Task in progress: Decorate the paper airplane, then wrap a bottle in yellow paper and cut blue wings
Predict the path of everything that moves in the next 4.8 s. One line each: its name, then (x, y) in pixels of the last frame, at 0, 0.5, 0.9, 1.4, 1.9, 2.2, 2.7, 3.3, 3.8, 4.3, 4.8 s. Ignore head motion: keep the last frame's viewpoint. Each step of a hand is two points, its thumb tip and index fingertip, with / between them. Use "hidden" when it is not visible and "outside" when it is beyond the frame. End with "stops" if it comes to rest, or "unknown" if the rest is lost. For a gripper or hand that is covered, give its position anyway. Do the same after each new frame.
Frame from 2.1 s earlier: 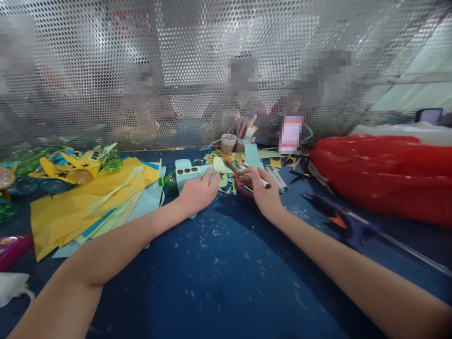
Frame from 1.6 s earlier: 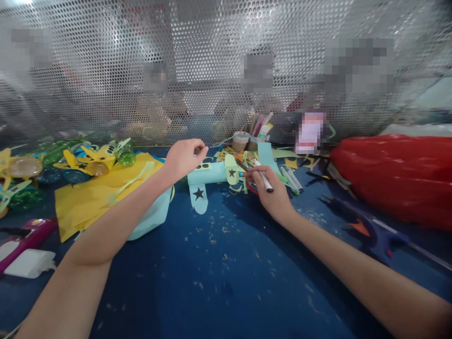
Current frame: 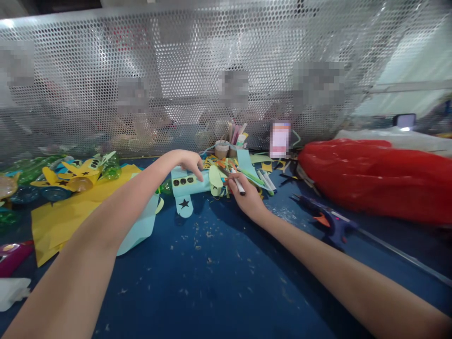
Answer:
light blue paper and bottle airplane: (192, 185) (193, 182) (189, 153) (188, 172) (188, 177) (189, 177) (190, 180) stops
white marker with black end: (237, 182) (243, 182) (248, 182) (245, 181) (219, 201) (219, 202) (226, 194) (218, 195) (219, 196) stops
left hand: (201, 181)/(204, 175) (204, 175)/(209, 166) (186, 136)/(185, 147) (180, 172)/(176, 174) (172, 182)/(163, 167) (187, 201)/(198, 194) (203, 215)/(202, 203) (201, 222)/(204, 209) stops
right hand: (229, 181)/(228, 181) (235, 177)/(234, 179) (239, 174)/(239, 177) (234, 179)/(236, 177) (212, 206)/(209, 203) (212, 207)/(210, 205) (223, 187)/(218, 189) (214, 190)/(221, 194) (216, 192)/(222, 196) (219, 193)/(225, 198) (216, 194)/(221, 198)

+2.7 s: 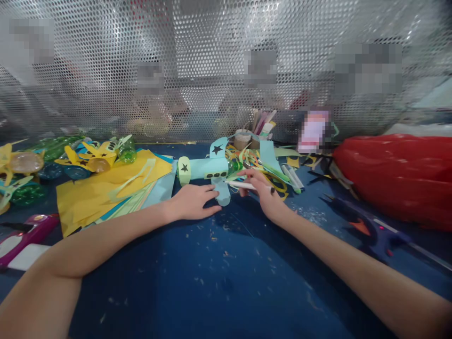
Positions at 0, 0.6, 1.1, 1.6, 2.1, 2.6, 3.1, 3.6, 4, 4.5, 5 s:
white marker with black end: (249, 186) (238, 187) (240, 188) (243, 189) (241, 190) (243, 189) (246, 191) (237, 190) (247, 184) (243, 186) (241, 186)
right hand: (247, 179)/(240, 180) (234, 181)/(242, 186) (236, 183)/(243, 188) (239, 185)/(247, 190) (235, 185)/(242, 190) (239, 185)/(246, 189) (242, 186)/(249, 190) (230, 186)/(237, 190) (243, 176)/(249, 184) (238, 180)/(245, 185) (236, 180)/(244, 186)

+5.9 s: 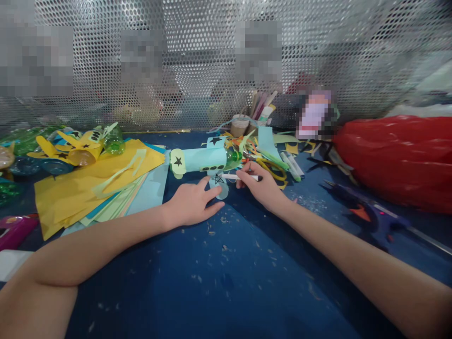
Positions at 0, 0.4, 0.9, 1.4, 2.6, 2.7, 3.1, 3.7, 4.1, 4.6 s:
light blue paper and bottle airplane: (205, 159) (204, 157) (202, 148) (197, 145) (207, 165) stops
white marker with black end: (240, 177) (249, 171) (263, 169) (257, 168) (247, 179) stops
left hand: (222, 203)/(218, 189) (223, 198)/(222, 181) (297, 140)/(310, 129) (244, 139)/(251, 140) (218, 201)/(216, 191) (218, 202)/(217, 191) (219, 202)/(217, 194) (225, 207)/(218, 196) stops
right hand: (235, 171)/(243, 177) (247, 161)/(246, 168) (257, 157)/(254, 165) (257, 158)/(252, 165) (239, 174)/(248, 177) stops

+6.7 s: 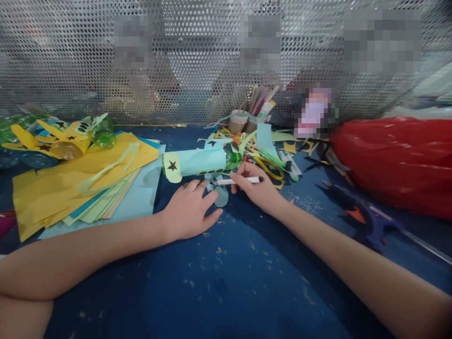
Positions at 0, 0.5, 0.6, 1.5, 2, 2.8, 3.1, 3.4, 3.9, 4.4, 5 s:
right hand: (229, 173)/(240, 179) (230, 173)/(241, 179) (232, 173)/(241, 179) (231, 174)/(241, 179) (231, 173)/(241, 179) (238, 171)/(248, 177) stops

